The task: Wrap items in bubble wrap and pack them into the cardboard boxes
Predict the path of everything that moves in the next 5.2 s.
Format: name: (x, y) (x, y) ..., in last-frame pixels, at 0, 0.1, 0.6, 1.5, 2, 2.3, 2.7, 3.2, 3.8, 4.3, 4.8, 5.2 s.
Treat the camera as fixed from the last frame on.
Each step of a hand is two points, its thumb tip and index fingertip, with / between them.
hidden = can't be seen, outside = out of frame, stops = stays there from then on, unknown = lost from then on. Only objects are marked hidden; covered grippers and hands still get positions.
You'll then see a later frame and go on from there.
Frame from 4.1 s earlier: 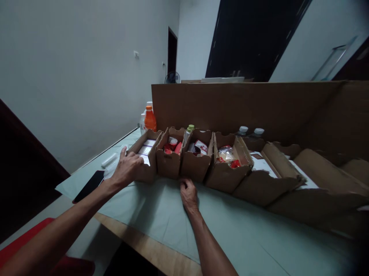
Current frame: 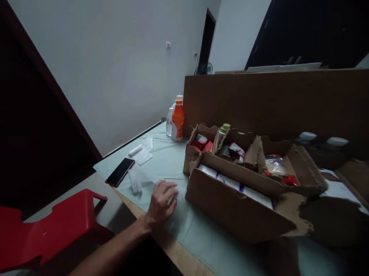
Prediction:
long bubble wrap sheet: (147, 185) (154, 189) (168, 203) (218, 275) (224, 262) (220, 261) (220, 264) (216, 256) (214, 256) (186, 238) (187, 234) (188, 234)
left hand: (173, 195)/(179, 193) (178, 211)/(186, 210) (197, 244)/(206, 247) (169, 231)/(171, 225) (167, 213)/(174, 205) (169, 210)/(174, 198) (188, 253)/(195, 227) (172, 236)/(178, 215) outside/(219, 271) (184, 233)/(184, 212) (175, 218)/(180, 205) (175, 216)/(179, 205)

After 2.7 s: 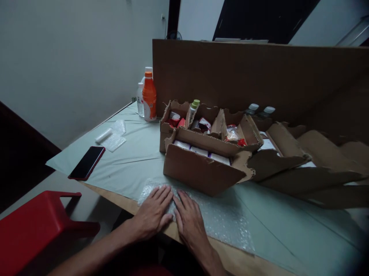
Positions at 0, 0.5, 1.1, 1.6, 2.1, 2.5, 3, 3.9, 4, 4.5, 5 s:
long bubble wrap sheet: (195, 215) (192, 210) (191, 211) (168, 205) (169, 201) (170, 201) (171, 201) (172, 202) (172, 202) (171, 201) (168, 201)
left hand: (171, 215)/(175, 194) (156, 207)/(159, 188) (191, 240)/(195, 220) (166, 202)/(164, 185) (157, 192)/(160, 180) (156, 190)/(160, 180) (167, 207)/(174, 195) (168, 210)/(170, 192) (167, 209)/(169, 192) (152, 197)/(153, 185) (148, 192)/(146, 184)
right hand: (181, 210)/(173, 196) (233, 227)/(232, 215) (236, 224)/(239, 223) (173, 221)/(175, 199) (183, 205)/(180, 198) (183, 205)/(179, 200) (181, 205)/(178, 200) (178, 219)/(177, 198) (181, 220)/(180, 199) (193, 213)/(192, 202) (186, 203)/(189, 192)

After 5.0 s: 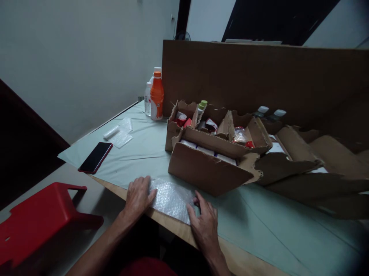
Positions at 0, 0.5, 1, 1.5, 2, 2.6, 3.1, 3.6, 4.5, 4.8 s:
cardboard box with white and purple packs: (209, 163) (209, 163) (209, 163) (209, 163) (209, 163) (209, 163) (209, 163) (209, 163) (262, 167) (233, 155)
long bubble wrap sheet: (172, 199) (173, 201) (181, 198) (215, 151) (208, 155) (206, 152) (207, 154) (160, 114) stops
left hand: (152, 189)/(151, 181) (156, 185)/(156, 184) (168, 183)/(160, 164) (195, 140)/(195, 142) (194, 147)/(193, 146) (188, 140)/(191, 139) (207, 143)/(198, 148) (178, 151)/(177, 142) (218, 163)/(198, 131) (199, 161)/(180, 132)
right hand: (190, 202)/(193, 191) (194, 204)/(192, 202) (213, 201)/(213, 194) (239, 151)/(242, 155) (232, 161)/(231, 163) (231, 160)/(229, 161) (227, 152)/(230, 166) (249, 182)/(258, 168) (290, 187)/(280, 176) (267, 178)/(256, 167)

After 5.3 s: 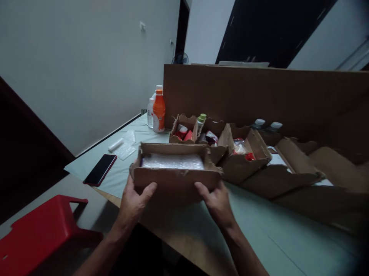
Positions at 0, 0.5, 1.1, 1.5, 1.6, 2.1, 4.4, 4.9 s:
cardboard box with white and purple packs: (175, 173) (138, 160) (148, 144) (160, 136) (163, 136) (159, 140) stops
bunch of bubble wrap pieces: hidden hidden hidden hidden hidden hidden outside (243, 208)
left hand: (154, 180)/(140, 164) (134, 181)/(111, 169) (150, 161)/(132, 150) (168, 153)/(153, 143) (169, 155)/(156, 145) (162, 180)/(159, 171) unknown
right hand: (195, 179)/(200, 164) (158, 150)/(166, 140) (161, 167)/(159, 163) (163, 169)/(160, 166) (163, 169)/(160, 167) (161, 180)/(157, 174) outside (315, 185)/(306, 185)

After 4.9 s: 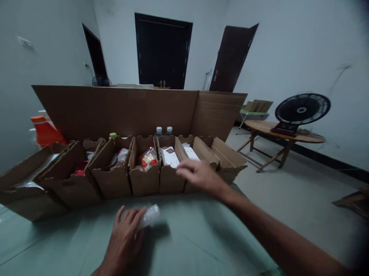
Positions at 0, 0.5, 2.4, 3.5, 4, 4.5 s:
bunch of bubble wrap pieces: (149, 217) (146, 224) (133, 227) (105, 232) (76, 256) (95, 233)
left hand: (140, 225)/(148, 209) (137, 228)/(139, 216) (122, 232)/(126, 225) (95, 239)/(102, 217) outside/(75, 250) (81, 247)/(80, 215)
right hand: (179, 170)/(176, 171) (180, 141)/(181, 141) (160, 135)/(163, 134) (137, 168)/(140, 165) (96, 211)/(97, 214) (102, 150)/(105, 146)

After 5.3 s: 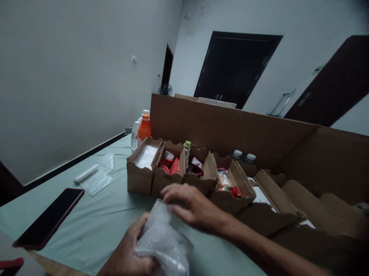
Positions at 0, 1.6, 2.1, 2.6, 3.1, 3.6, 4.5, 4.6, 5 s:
long bubble wrap sheet: (146, 156) (143, 154) (157, 132) (105, 164) (118, 162) (118, 162) hidden hidden hidden
bunch of bubble wrap pieces: (163, 242) (133, 231) (131, 227) (72, 210) (112, 173) (110, 174) (104, 177) stops
left hand: (152, 253)/(157, 224) (118, 238)/(120, 218) (110, 236)/(115, 215) (33, 216)/(37, 207) (107, 172)/(103, 152) (103, 179)/(111, 159) (108, 196)/(118, 178) (118, 207)/(126, 191) (159, 235)/(160, 224)
right hand: (172, 196)/(168, 196) (143, 162)/(146, 159) (146, 130)/(150, 136) (101, 169)/(104, 167) (115, 207)/(111, 202) (117, 204)/(111, 202) (111, 221)/(109, 218) (113, 238)/(115, 236) (356, 267)/(340, 244)

